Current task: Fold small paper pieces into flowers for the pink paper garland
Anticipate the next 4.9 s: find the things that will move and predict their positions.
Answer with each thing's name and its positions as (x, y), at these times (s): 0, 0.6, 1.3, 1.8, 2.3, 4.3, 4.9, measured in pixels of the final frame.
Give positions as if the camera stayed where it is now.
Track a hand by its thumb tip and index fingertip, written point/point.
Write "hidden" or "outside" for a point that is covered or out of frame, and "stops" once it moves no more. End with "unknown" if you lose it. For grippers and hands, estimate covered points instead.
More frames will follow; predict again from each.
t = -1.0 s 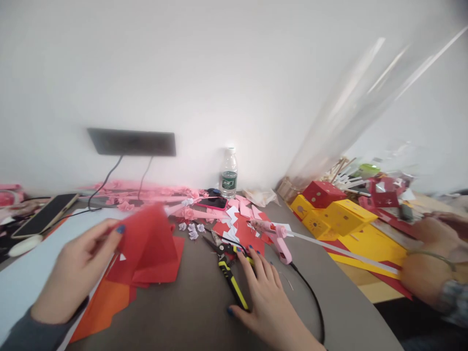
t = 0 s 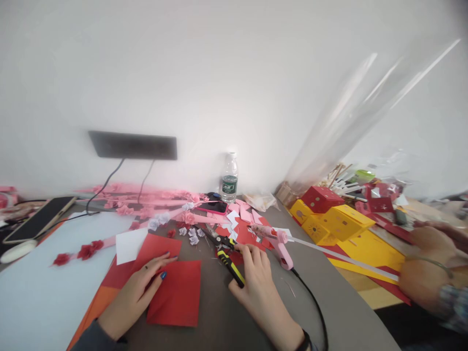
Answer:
red paper square: (176, 292) (176, 293) (175, 293) (175, 291) hidden hidden (194, 214)
yellow and black pliers: (226, 253) (236, 246) stops
pink glue gun: (278, 240) (276, 239) (280, 227) (279, 227) stops
right hand: (242, 278)/(234, 250) (273, 261)/(275, 268) (281, 236)/(276, 228) (280, 237)/(277, 229) (295, 263)/(295, 256) (214, 239)/(215, 240) (219, 232)/(213, 228)

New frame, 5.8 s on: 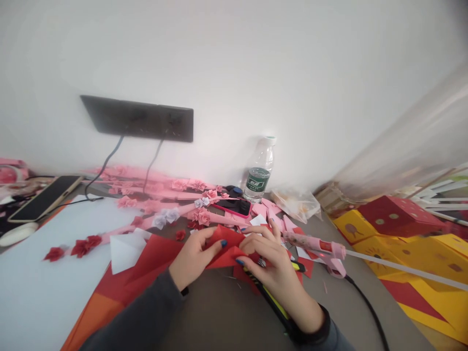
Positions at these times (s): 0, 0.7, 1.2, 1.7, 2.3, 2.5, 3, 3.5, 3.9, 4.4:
red paper square: (225, 248) (230, 263) (231, 264) (237, 272) (238, 273) (238, 273) (238, 274) (241, 277) (242, 280) (244, 293)
left hand: (232, 243)/(235, 242) (224, 244)/(229, 242) (232, 247)/(242, 258) (237, 254)/(230, 272) (237, 254)/(227, 272) (238, 254)/(231, 275) (237, 255)/(230, 275) (239, 257)/(226, 275) (239, 263)/(221, 279) (246, 275)/(219, 284)
right hand: (237, 252)/(245, 263) (241, 245)/(254, 259) (240, 247)/(254, 258) (239, 247)/(242, 256) (239, 247)/(241, 257) (238, 248)/(242, 258) (237, 249)/(242, 258) (239, 250)/(241, 260) (238, 253)/(244, 263) (239, 261)/(246, 270)

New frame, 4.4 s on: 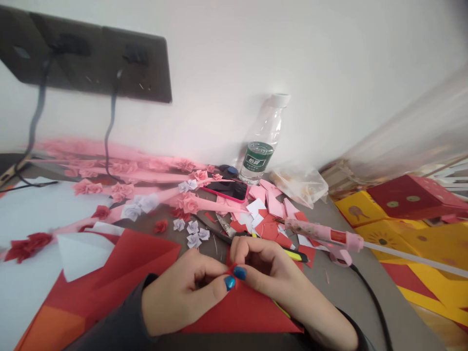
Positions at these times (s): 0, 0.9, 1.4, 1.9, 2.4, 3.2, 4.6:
red paper square: (238, 309) (237, 305) (241, 290) (242, 289) (243, 291) (241, 291) (239, 303)
left hand: (241, 282)/(204, 296) (230, 278)/(202, 292) (242, 284)/(237, 293) (240, 282)/(238, 293) (242, 283)/(237, 298) (238, 276)/(234, 305) (229, 273)/(212, 297)
right hand: (232, 267)/(241, 275) (229, 267)/(237, 273) (230, 255)/(233, 265) (231, 253)/(234, 267) (231, 255)/(235, 270) (230, 253)/(236, 272) (230, 256)/(235, 267)

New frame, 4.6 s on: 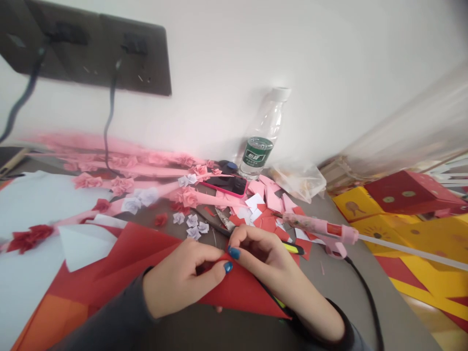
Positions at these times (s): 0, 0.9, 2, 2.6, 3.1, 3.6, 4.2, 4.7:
red paper square: (237, 291) (236, 296) (220, 244) (226, 256) (227, 252) (222, 249) (214, 237) (212, 242)
left hand: (228, 263)/(211, 286) (229, 261)/(204, 281) (199, 227)/(191, 253) (208, 232)/(198, 259) (202, 236)/(197, 261) (200, 233)/(200, 253) (191, 224)/(191, 245) (189, 222)/(187, 244)
right hand: (228, 247)/(234, 258) (229, 249)/(235, 263) (222, 252)/(222, 248) (250, 231)/(249, 258) (267, 217)/(250, 241) (218, 253)/(221, 273) (196, 301)/(191, 313) (175, 341)/(188, 333)

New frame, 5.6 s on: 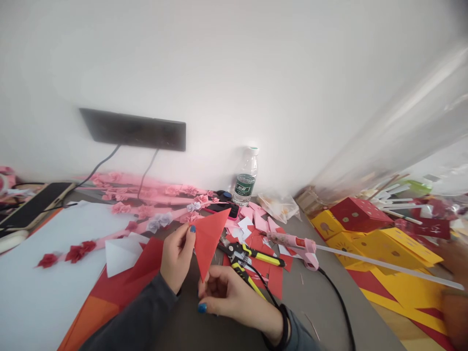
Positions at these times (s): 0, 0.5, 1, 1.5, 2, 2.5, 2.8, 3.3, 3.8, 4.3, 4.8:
red paper square: (208, 235) (226, 260) (228, 261) (227, 261) (228, 266) (227, 273) (226, 279) (230, 231) (217, 246) (216, 277) (219, 287)
left hand: (193, 228)/(191, 245) (214, 244)/(205, 263) (214, 243)/(217, 249) (214, 244)/(218, 246) (218, 246)/(213, 258) (219, 256)/(204, 266) (220, 261)/(203, 269) (204, 231)/(203, 240) (215, 240)/(214, 248) (217, 244)/(210, 255) (215, 244)/(211, 256)
right hand: (197, 310)/(201, 295) (226, 249)/(219, 248) (227, 247)/(220, 250) (226, 247)/(220, 249) (225, 248)/(219, 257) (237, 240)/(241, 258) (250, 232)/(242, 245) (255, 234)/(243, 234) (237, 248)/(230, 244) (218, 254)/(223, 265) (218, 254)/(222, 266)

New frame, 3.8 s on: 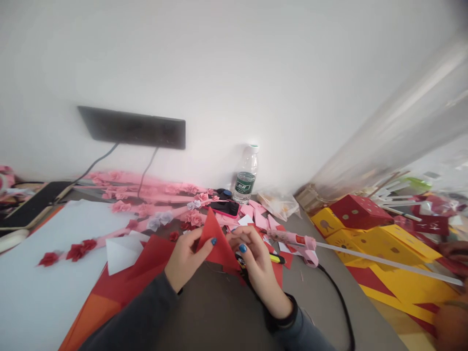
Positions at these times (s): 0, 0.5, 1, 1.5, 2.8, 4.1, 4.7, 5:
red paper square: (218, 244) (217, 274) (220, 284) (199, 230) (225, 269) (228, 244) (233, 241) (221, 231)
left hand: (216, 238)/(214, 245) (217, 242)/(211, 252) (216, 241)/(212, 254) (179, 210)/(181, 219) (223, 251)/(209, 262) (225, 250)/(208, 271) (216, 255)/(232, 238) (208, 234)/(214, 237)
right hand: (237, 245)/(230, 242) (219, 252)/(224, 263) (219, 252)/(223, 263) (234, 238)/(235, 247) (236, 237)/(241, 254) (237, 233)/(243, 249) (241, 230)/(241, 242) (250, 227)/(239, 236)

